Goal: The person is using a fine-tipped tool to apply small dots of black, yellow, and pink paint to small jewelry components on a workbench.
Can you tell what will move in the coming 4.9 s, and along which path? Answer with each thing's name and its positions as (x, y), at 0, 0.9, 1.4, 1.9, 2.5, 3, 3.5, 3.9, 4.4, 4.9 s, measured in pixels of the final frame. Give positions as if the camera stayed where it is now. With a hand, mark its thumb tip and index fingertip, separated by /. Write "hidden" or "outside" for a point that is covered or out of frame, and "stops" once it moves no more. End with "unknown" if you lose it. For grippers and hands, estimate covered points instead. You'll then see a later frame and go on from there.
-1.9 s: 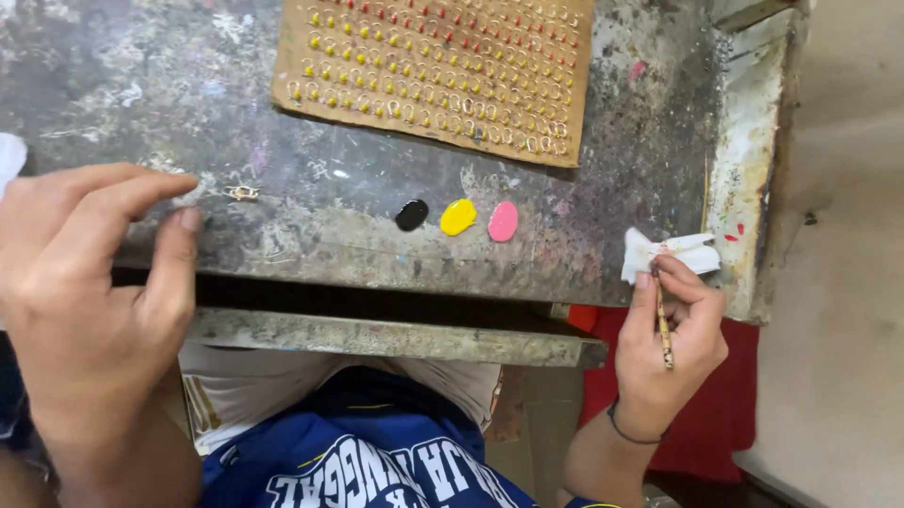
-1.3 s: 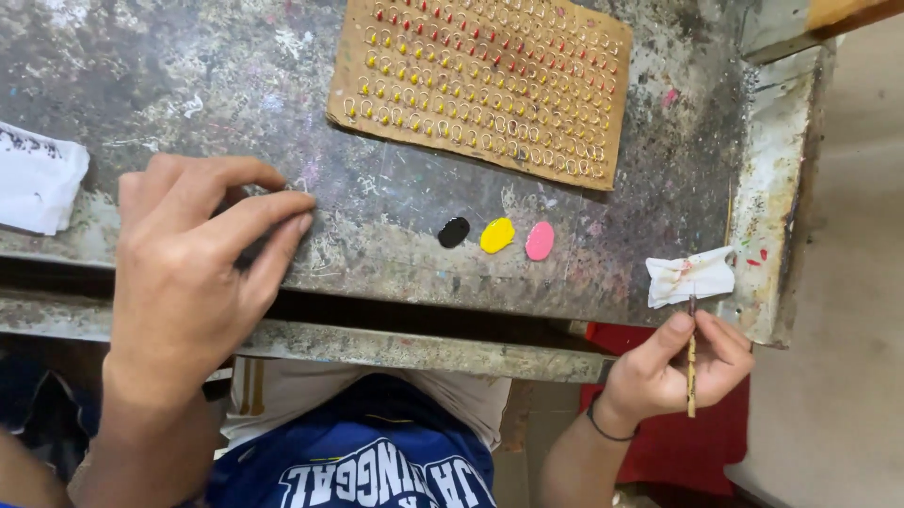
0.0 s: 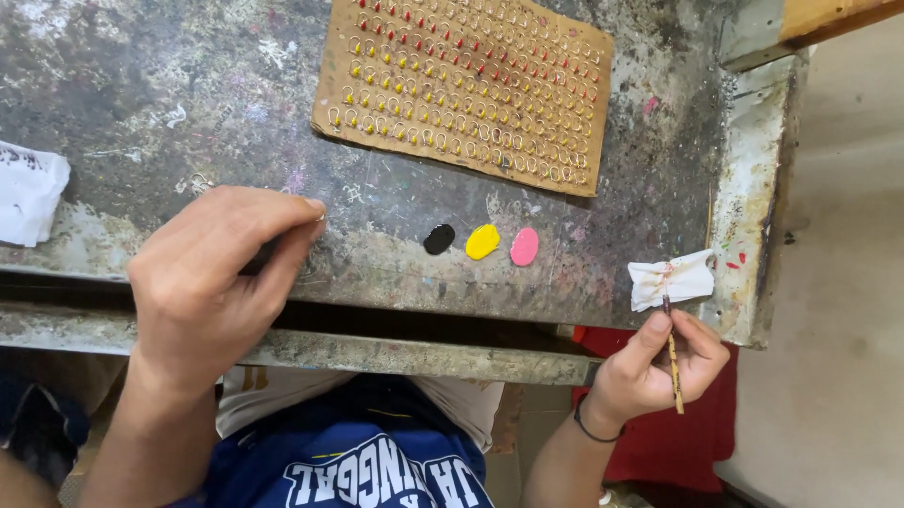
fine-tipped dotting tool: (672, 356) (536, 288) (530, 281) (549, 293) (445, 380) stops
small gold hook earring: (321, 219) (366, 353) (369, 342) (360, 342) stops
left hand: (317, 211)/(315, 217) (360, 351)/(363, 349) (363, 336)/(365, 342) (352, 335)/(349, 343) (348, 334)/(336, 339) stops
right hand: (670, 317)/(679, 323) (498, 266)/(500, 269) (496, 260)/(496, 266) (512, 272)/(519, 273) (397, 364)/(419, 364) (388, 362)/(410, 361) stops

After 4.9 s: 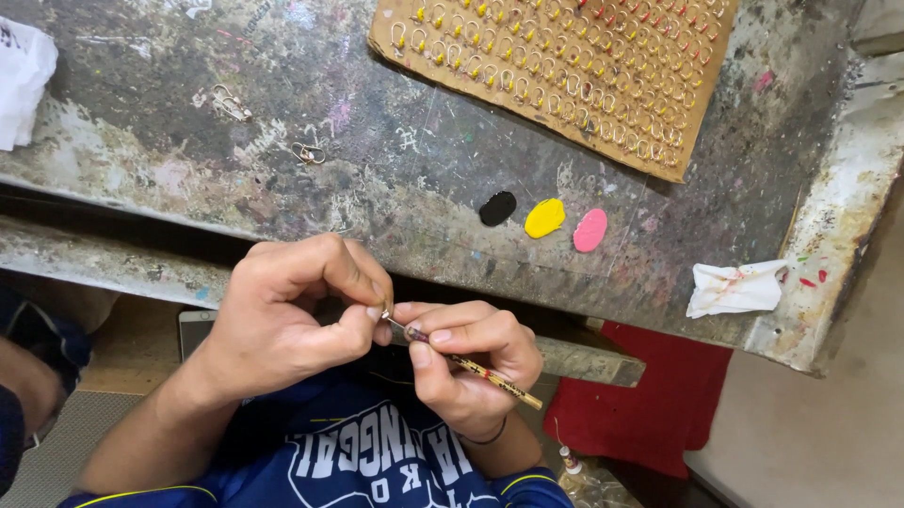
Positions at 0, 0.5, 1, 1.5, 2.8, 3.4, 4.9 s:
fine-tipped dotting tool: (475, 368) (474, 369) (585, 388) (743, 352) (640, 280) (500, 368) (488, 350)
small gold hook earring: (386, 312) (386, 313) (384, 312) (399, 302) (407, 296) stops
left hand: (371, 308)/(364, 314) (372, 309)/(365, 316) (377, 302)/(363, 310) (391, 302)/(387, 306) (397, 294)/(392, 298) (391, 295)/(382, 295) (392, 294)/(383, 298)
right hand: (417, 342)/(442, 345) (415, 346)/(441, 346) (541, 343)/(574, 350) (741, 315)/(754, 318) (601, 240)/(606, 244) (454, 336)/(478, 343) (437, 319)/(461, 325)

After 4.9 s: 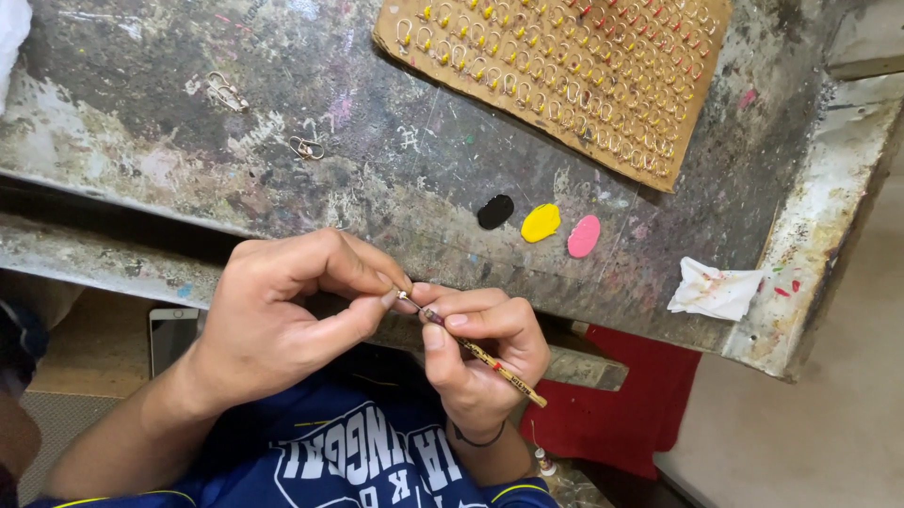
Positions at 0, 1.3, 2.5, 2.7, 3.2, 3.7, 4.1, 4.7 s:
fine-tipped dotting tool: (483, 356) (479, 354) (758, 392) (675, 344) (643, 306) (646, 308) (644, 308) (567, 387)
left hand: (388, 297)/(380, 301) (389, 297)/(380, 305) (383, 298)/(388, 305) (396, 306)/(389, 293) (396, 306)/(393, 314) (394, 310)/(373, 315) (393, 311)/(375, 313) (397, 303)/(385, 310)
right hand: (432, 323)/(456, 329) (429, 325)/(453, 328) (735, 334)/(745, 340) (637, 312)/(655, 314) (615, 275)/(618, 279) (618, 276)/(621, 280) (615, 275)/(618, 279) (538, 374)/(545, 357)

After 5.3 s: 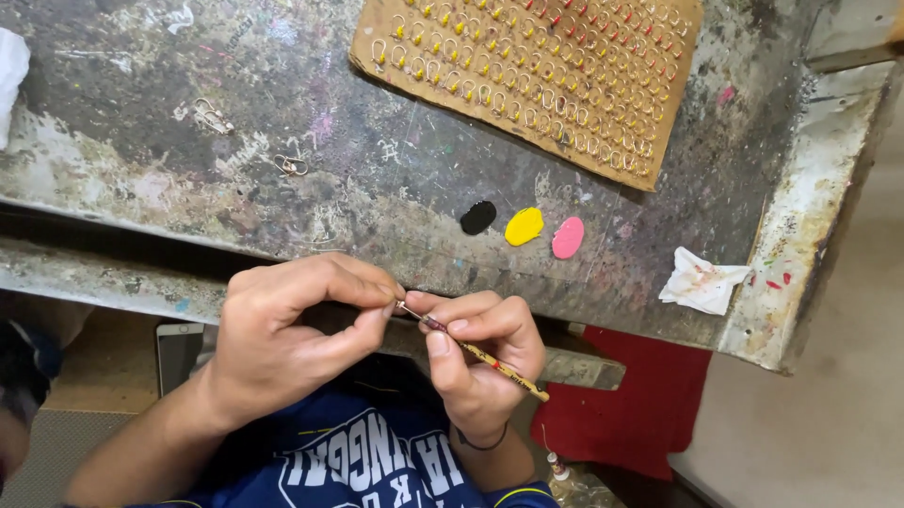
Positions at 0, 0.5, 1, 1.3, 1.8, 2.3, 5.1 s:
fine-tipped dotting tool: (483, 357) (479, 356) (477, 359) (477, 359) (476, 360) (482, 356) (706, 376)
left hand: (391, 303)/(380, 307) (394, 308)/(379, 309) (391, 305)/(378, 311) (391, 306)/(377, 309) (390, 306)/(378, 309) (385, 301)/(375, 306) (573, 62)/(557, 51)
right hand: (434, 331)/(462, 336) (433, 331)/(457, 335) (430, 335)/(454, 337) (431, 333)/(454, 337) (431, 334)/(454, 339) (442, 331)/(465, 332) (702, 352)/(702, 335)

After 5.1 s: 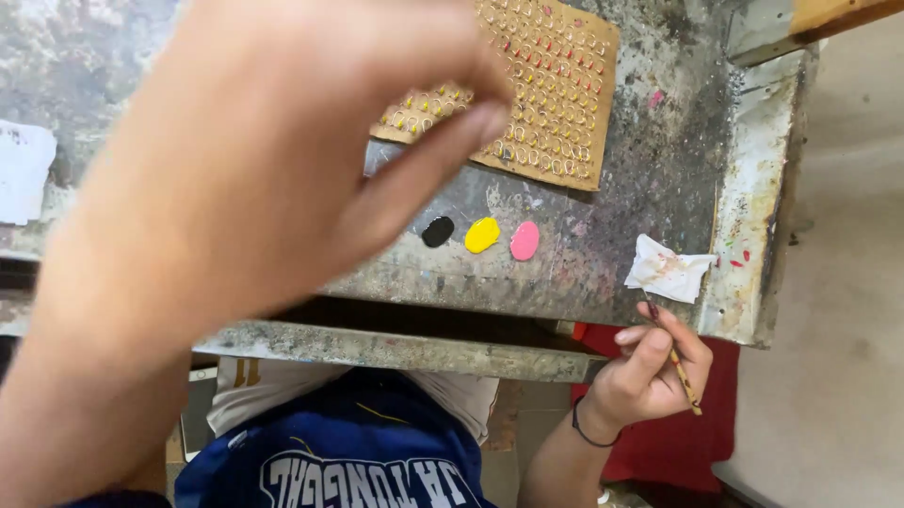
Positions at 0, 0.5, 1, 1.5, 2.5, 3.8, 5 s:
fine-tipped dotting tool: (675, 358) (670, 364) (673, 369) (671, 362) (672, 363) (672, 364) (519, 280)
small gold hook earring: (263, 210) (263, 210) (263, 210) (266, 210) (277, 194) hidden hidden
left hand: (415, 97)/(407, 91) (177, 227)/(169, 222) (151, 191)/(142, 151) (234, 203)/(256, 190) (265, 190)/(262, 180) (281, 189)/(272, 186) (291, 325)/(301, 301)
right hand: (667, 335)/(669, 321) (667, 343)/(664, 325) (670, 343)/(663, 328) (669, 338)/(663, 324) (669, 341)/(664, 327) (668, 339)/(664, 326) (481, 250)/(480, 258)

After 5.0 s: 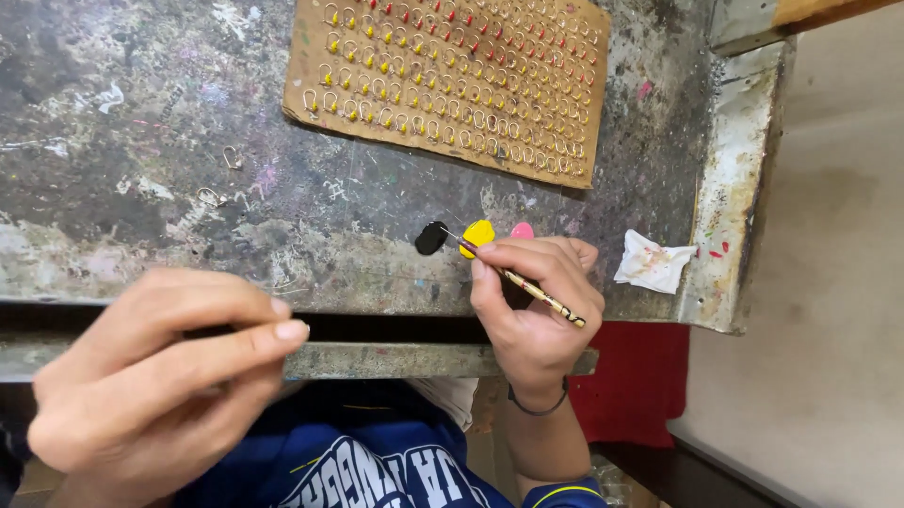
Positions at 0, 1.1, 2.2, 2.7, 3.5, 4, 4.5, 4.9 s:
fine-tipped dotting tool: (521, 282) (526, 283) (624, 405) (633, 387) (627, 380) (624, 377) (627, 379) (482, 397)
left hand: (286, 351)/(297, 326) (224, 179)/(230, 195) (429, 432)/(402, 330) (436, 402)/(398, 308) (412, 384)/(386, 358) (317, 372)/(350, 342) (223, 232)/(238, 239) (375, 345)/(392, 344)
right hand: (480, 252)/(481, 261) (487, 254)/(488, 257) (611, 386)/(620, 391) (621, 369)/(628, 374) (613, 362)/(618, 365) (610, 360)/(618, 361) (613, 359)/(622, 360) (446, 381)/(442, 361)

